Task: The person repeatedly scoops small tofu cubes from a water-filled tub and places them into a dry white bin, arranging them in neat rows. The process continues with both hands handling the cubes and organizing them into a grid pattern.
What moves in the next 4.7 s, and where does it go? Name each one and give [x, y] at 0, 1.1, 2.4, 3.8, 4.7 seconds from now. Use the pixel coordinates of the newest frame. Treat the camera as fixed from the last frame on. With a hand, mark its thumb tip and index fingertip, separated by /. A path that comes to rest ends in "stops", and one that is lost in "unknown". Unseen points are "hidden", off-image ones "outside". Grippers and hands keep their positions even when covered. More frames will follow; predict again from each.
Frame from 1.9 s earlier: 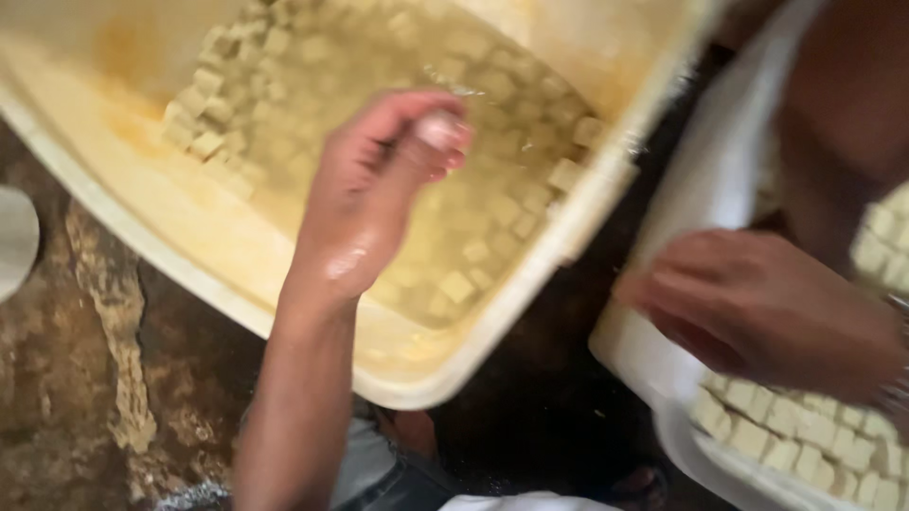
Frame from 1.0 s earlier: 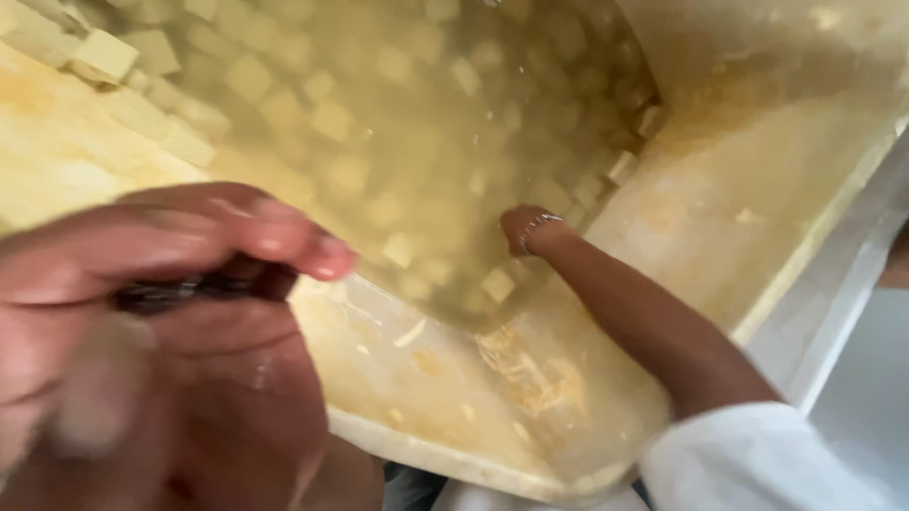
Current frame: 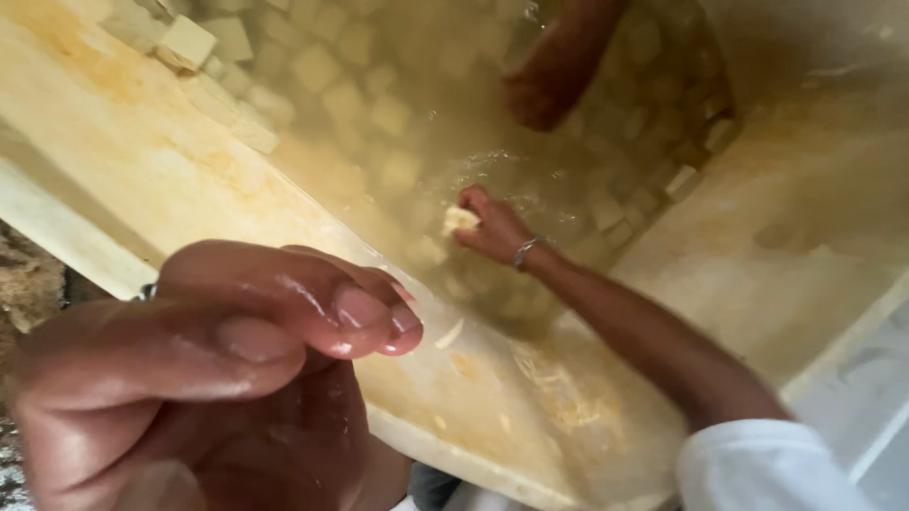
handful of pale tofu cubes: [459, 220] [422, 224] [415, 206] outside outside
left hand: [175, 414]/[265, 329] [167, 419]/[212, 365] [271, 400]/[320, 410] outside outside
right hand: [456, 236]/[463, 209] [428, 248]/[422, 204] [418, 232]/[430, 186] outside outside

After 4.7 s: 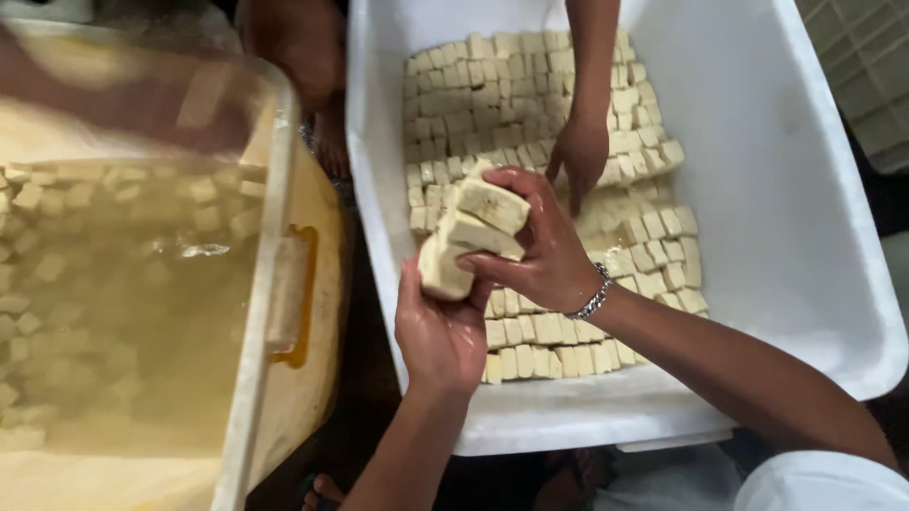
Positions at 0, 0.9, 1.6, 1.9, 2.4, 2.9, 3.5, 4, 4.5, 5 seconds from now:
handful of pale tofu cubes: [472, 234] [573, 209] [599, 233] [604, 231] hidden hidden hidden hidden hidden hidden
left hand: [405, 257]/[444, 226] [567, 167]/[568, 184] [588, 232]/[583, 231] [601, 231]/[589, 233] [516, 210]/[513, 208] outside/[21, 392] outside outside outside outside/[9, 475]
right hand: [464, 263]/[487, 174] [593, 222]/[571, 207] [620, 226]/[597, 216] [619, 219]/[600, 217] [550, 178]/[526, 165] [206, 323]/[204, 321] [370, 285]/[376, 284] [362, 315]/[361, 298] [395, 296]/[397, 290] [372, 316]/[361, 300]

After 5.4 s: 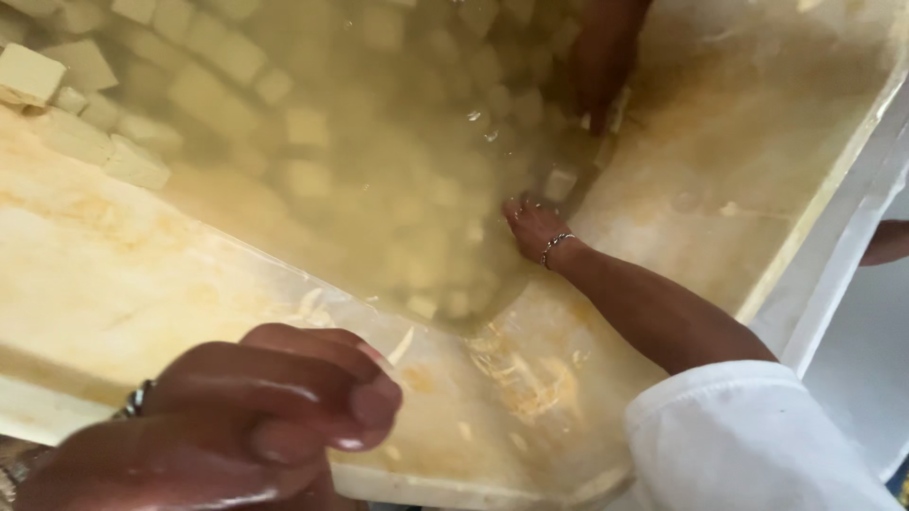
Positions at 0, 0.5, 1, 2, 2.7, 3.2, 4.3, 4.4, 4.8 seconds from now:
handful of pale tofu cubes: hidden [459, 212] [465, 232] [470, 234] [498, 245] [464, 252] outside outside outside
left hand: [244, 491]/[274, 442] [333, 469]/[337, 453] [313, 503]/[300, 496] [293, 461]/[293, 432] [435, 490]/[430, 433] [411, 417]/[436, 353] outside outside outside
right hand: [521, 226]/[514, 207] [474, 227]/[448, 197] [494, 246]/[454, 231] [497, 246]/[460, 222] [521, 254]/[500, 225] [480, 286]/[437, 219] outside outside outside

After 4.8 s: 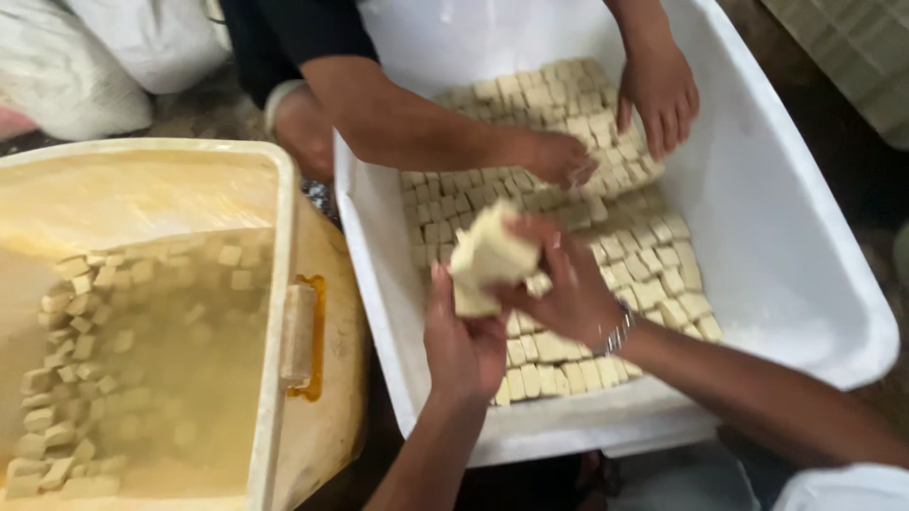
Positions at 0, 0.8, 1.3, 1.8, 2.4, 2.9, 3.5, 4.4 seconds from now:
handful of pale tofu cubes: [493, 257] [564, 227] [533, 267] [543, 280] [551, 256] hidden hidden hidden
left hand: [429, 272]/[461, 252] [496, 192]/[508, 190] [519, 238]/[512, 245] [541, 231]/[530, 254] [553, 221]/[550, 231] [350, 269]/[376, 244] outside/[33, 504] outside
right hand: [484, 287]/[505, 215] [559, 256]/[559, 182] [544, 279]/[526, 266] [546, 271]/[549, 269] [568, 252]/[552, 248] [428, 277]/[416, 271] [342, 341]/[349, 342] [403, 337]/[400, 323]

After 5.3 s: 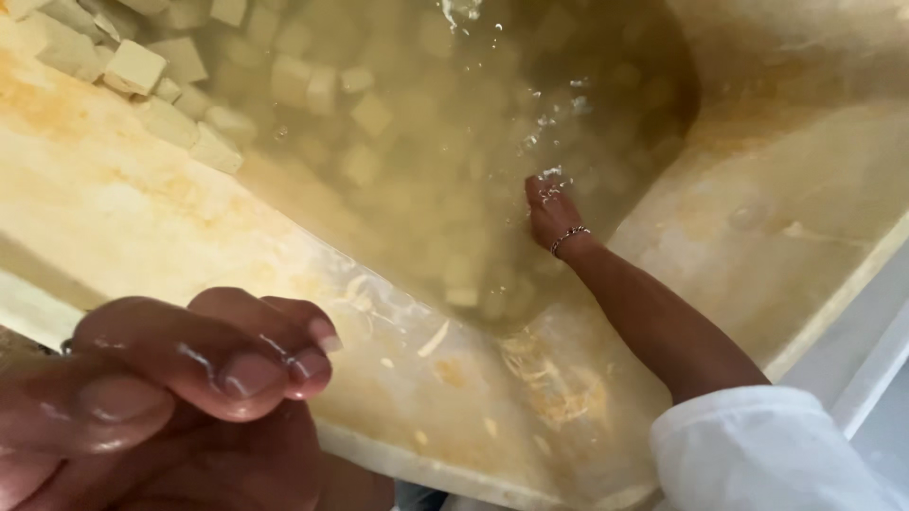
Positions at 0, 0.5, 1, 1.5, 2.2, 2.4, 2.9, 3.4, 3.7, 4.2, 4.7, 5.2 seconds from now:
handful of pale tofu cubes: hidden hidden hidden hidden [436, 223] [427, 231] [423, 208] [418, 189] [401, 177] outside outside [851, 316]
left hand: [98, 451]/[190, 442] outside/[154, 443] [80, 467]/[168, 442] outside/[197, 424] [142, 507]/[189, 473] outside/[123, 492] [77, 509]/[173, 463] [192, 461]/[277, 406] outside/[315, 432] outside outside [857, 305]/[831, 292]
right hand: [539, 215]/[532, 194] [532, 210]/[527, 176] [531, 226]/[533, 195] [519, 226]/[530, 189] [451, 232]/[424, 224] [446, 234]/[426, 226] [450, 222]/[416, 215] [422, 223]/[413, 156] [413, 238]/[399, 111] outside [807, 333]/[812, 309] [767, 314]/[751, 301]

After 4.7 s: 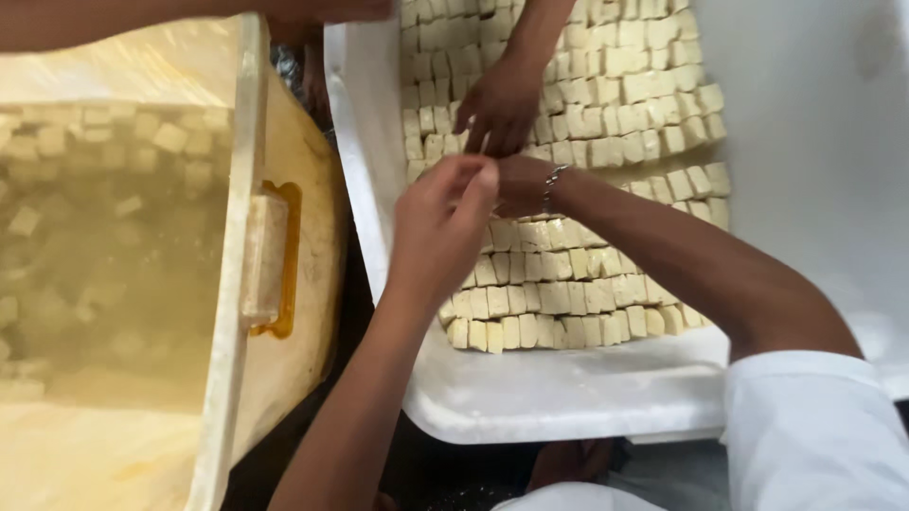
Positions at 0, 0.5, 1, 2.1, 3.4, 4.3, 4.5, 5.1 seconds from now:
handful of pale tofu cubes: [308, 226] [423, 203] [491, 190] hidden hidden hidden hidden hidden
left hand: [489, 172]/[493, 170] [491, 163]/[480, 166] [482, 195]/[466, 192] [477, 196]/[472, 198] outside outside outside outside
right hand: [479, 218]/[466, 197] [506, 207]/[496, 206] [496, 206]/[491, 180] [478, 213]/[480, 188] [284, 284]/[291, 280] [340, 354]/[338, 353] [358, 362]/[365, 357] [371, 371]/[377, 364]

